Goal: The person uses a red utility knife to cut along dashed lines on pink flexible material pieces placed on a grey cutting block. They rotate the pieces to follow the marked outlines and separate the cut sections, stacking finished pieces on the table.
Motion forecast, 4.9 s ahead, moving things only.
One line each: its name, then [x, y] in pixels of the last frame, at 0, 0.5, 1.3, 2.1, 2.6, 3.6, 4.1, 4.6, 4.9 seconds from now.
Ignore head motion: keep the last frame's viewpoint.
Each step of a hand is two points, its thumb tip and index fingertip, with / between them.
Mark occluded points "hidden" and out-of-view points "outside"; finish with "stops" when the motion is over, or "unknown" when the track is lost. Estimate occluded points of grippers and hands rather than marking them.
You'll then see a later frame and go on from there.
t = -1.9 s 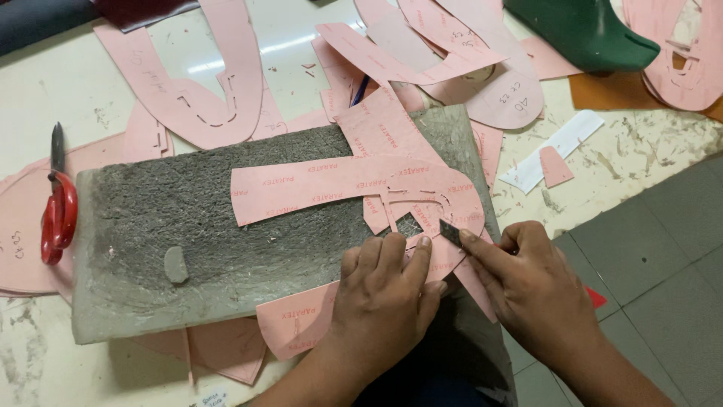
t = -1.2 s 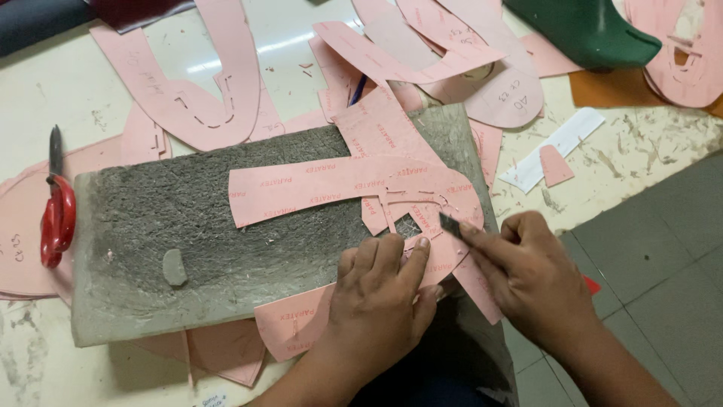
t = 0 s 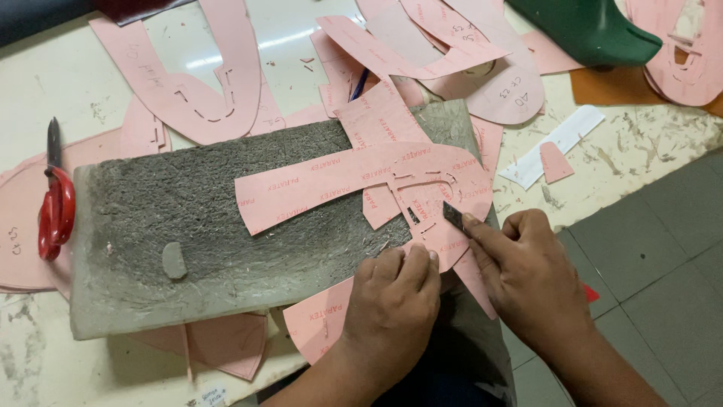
red utility knife: [516, 253] [496, 280] [490, 256] [520, 252] [655, 383] [522, 319] [565, 308] [586, 300] [539, 270]
pink U-shaped pattern piece with slots: [398, 201] [389, 214] [378, 202] [394, 231] [518, 262] [402, 200] [425, 197] [438, 196] [436, 196]
left hand: [432, 289]/[435, 257] [417, 305]/[418, 277] [406, 286]/[404, 267] [401, 339]/[406, 318] outside/[470, 390] [352, 242]/[360, 227] [382, 241]/[387, 220] [402, 226]/[381, 207] [400, 227]/[374, 210]
right hand: [473, 253]/[470, 227] [450, 289]/[444, 256] [443, 263]/[437, 231] [481, 254]/[512, 201] [619, 336]/[623, 309] [544, 365]/[543, 314] [574, 321]/[643, 287] [492, 256]/[492, 235] [462, 237]/[454, 221]

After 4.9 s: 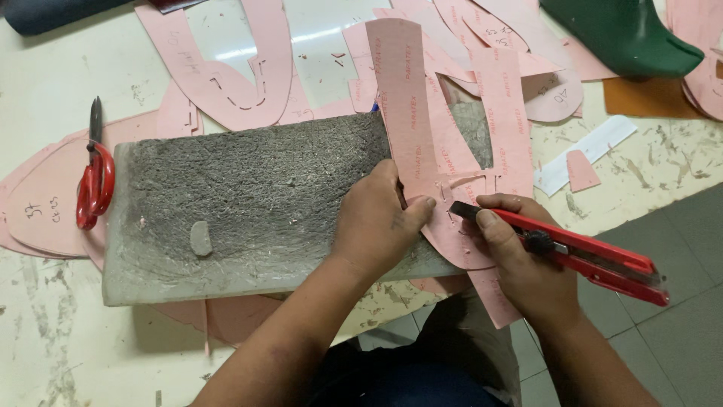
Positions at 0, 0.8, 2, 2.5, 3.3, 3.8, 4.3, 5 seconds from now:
red utility knife: [561, 250] [530, 276] [563, 280] [551, 283] [533, 288] [581, 270] [594, 280] [590, 252]
pink U-shaped pattern piece with slots: [465, 175] [457, 171] [471, 166] [475, 168] [458, 169] [472, 154] [472, 153] [506, 170]
left hand: [429, 203]/[405, 186] [427, 201]/[399, 184] [428, 191]/[417, 181] [431, 195]/[417, 186] [423, 190]/[412, 184] [423, 183]/[418, 172] [420, 177]/[418, 166] [454, 194]/[454, 146]
right hand: [488, 215]/[480, 202] [469, 228]/[469, 214] [494, 230]/[494, 219] [485, 237]/[482, 224] [474, 240]/[471, 228] [514, 225]/[516, 213] [517, 235]/[520, 222] [515, 216]/[514, 199]

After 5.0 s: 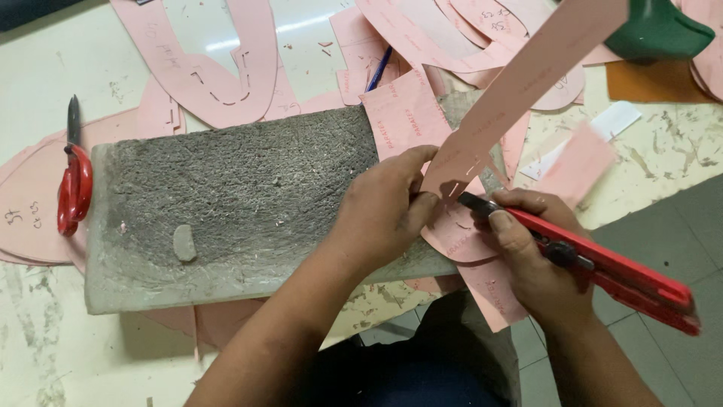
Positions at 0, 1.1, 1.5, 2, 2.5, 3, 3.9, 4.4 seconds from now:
red utility knife: [582, 259] [524, 261] [528, 261] [531, 261] [542, 259] [544, 261] [534, 252] [525, 241]
pink U-shaped pattern piece with slots: [493, 172] [474, 162] [477, 162] [477, 162] [480, 160] [482, 159] [476, 137] [470, 138]
left hand: [438, 198]/[438, 146] [423, 188]/[415, 135] [422, 188]/[417, 136] [422, 192]/[418, 134] [420, 189]/[423, 129] [420, 190]/[418, 131] [415, 176]/[408, 166] [414, 174]/[405, 167]
right hand: [503, 220]/[502, 201] [460, 212]/[467, 202] [463, 210]/[466, 200] [462, 216]/[468, 202] [471, 217]/[475, 202] [470, 220]/[472, 207] [465, 206]/[473, 193] [460, 197]/[463, 184]

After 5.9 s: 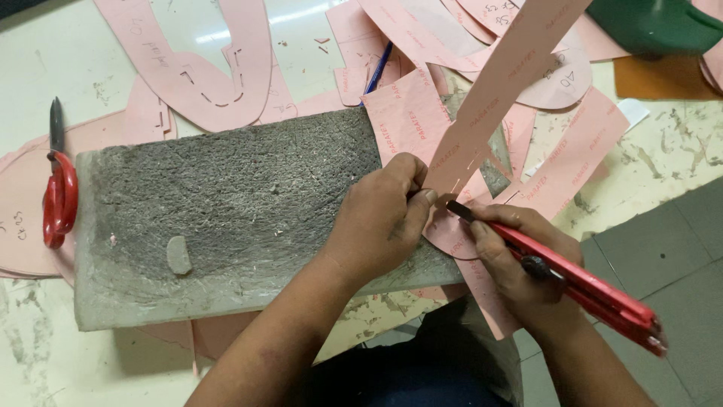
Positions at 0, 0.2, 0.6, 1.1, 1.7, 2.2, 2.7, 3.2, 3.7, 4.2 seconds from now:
red utility knife: [557, 271] [559, 268] [553, 279] [544, 289] [590, 282] [577, 280] [584, 270] [572, 266] stops
pink U-shaped pattern piece with slots: [498, 162] [501, 162] [500, 166] [503, 166] [524, 178] [516, 174] [513, 175] stops
left hand: [431, 195]/[423, 183] [432, 194]/[422, 183] [430, 194]/[422, 185] [431, 194]/[424, 183] [439, 204]/[445, 164] [433, 201]/[434, 176] [444, 214]/[438, 175] [438, 206]/[438, 167] stops
right hand: [477, 228]/[476, 210] [480, 228]/[479, 209] [480, 238]/[478, 217] [477, 248]/[480, 224] [507, 238]/[508, 222] [493, 234]/[494, 219] [494, 232]/[494, 217] [491, 225]/[489, 209] [492, 229]/[492, 213] [488, 231]/[483, 215]

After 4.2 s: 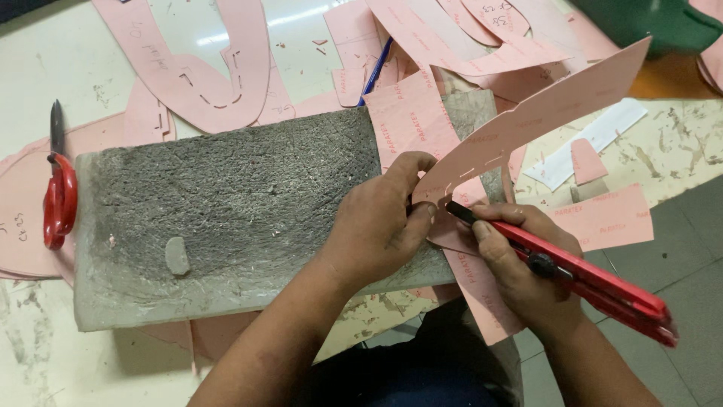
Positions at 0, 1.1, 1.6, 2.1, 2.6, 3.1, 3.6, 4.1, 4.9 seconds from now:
red utility knife: [563, 267] [570, 257] [576, 252] [573, 256] [578, 255] [575, 256] [574, 256] [590, 268] [590, 293]
pink U-shaped pattern piece with slots: [508, 177] [511, 179] [513, 179] [513, 178] [514, 180] [514, 181] [514, 180] [531, 182] [525, 224]
left hand: [431, 205]/[431, 168] [433, 207]/[433, 170] [429, 206]/[431, 167] [432, 204]/[432, 171] [432, 206]/[432, 171] [431, 209]/[431, 174] [431, 207]/[432, 173] [435, 203]/[430, 179] [448, 216]/[446, 174]
right hand: [482, 229]/[477, 213] [490, 234]/[481, 214] [491, 231]/[484, 213] [490, 238]/[481, 217] [493, 237]/[482, 216] [493, 237]/[482, 216] [491, 240]/[480, 218] [503, 232]/[500, 214] [507, 247]/[502, 227]

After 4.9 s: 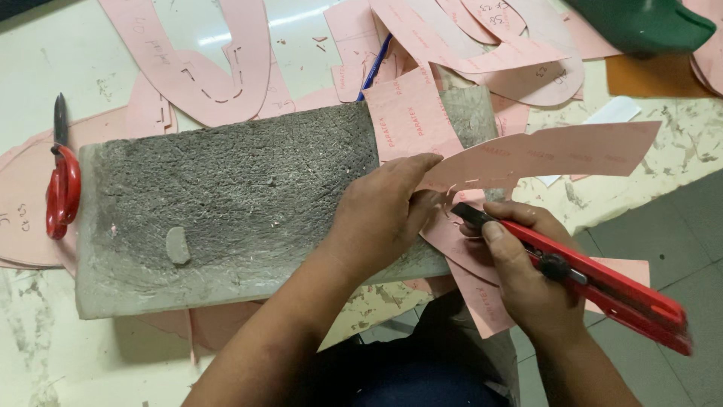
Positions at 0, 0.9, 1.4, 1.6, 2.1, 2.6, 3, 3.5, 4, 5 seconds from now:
red utility knife: [574, 272] [537, 262] [500, 286] [495, 286] [496, 284] [495, 282] [497, 278] [515, 277] [572, 256] [559, 259]
pink U-shaped pattern piece with slots: [512, 205] [491, 205] [482, 201] [480, 199] [485, 197] [487, 196] [489, 195] [495, 195] [511, 195] [503, 194]
left hand: [438, 198]/[437, 158] [425, 191]/[418, 158] [415, 191]/[411, 158] [415, 190]/[410, 159] [417, 189]/[413, 157] [417, 188]/[413, 157] [418, 186]/[414, 155] [422, 183]/[421, 153] [425, 192]/[437, 147] [418, 184]/[432, 147]
right hand: [495, 230]/[491, 212] [465, 217]/[466, 205] [447, 229]/[457, 214] [448, 230]/[459, 216] [449, 234]/[460, 216] [449, 232]/[458, 217] [451, 231]/[458, 217] [463, 234]/[466, 217] [494, 229]/[489, 213] [481, 226]/[481, 210]

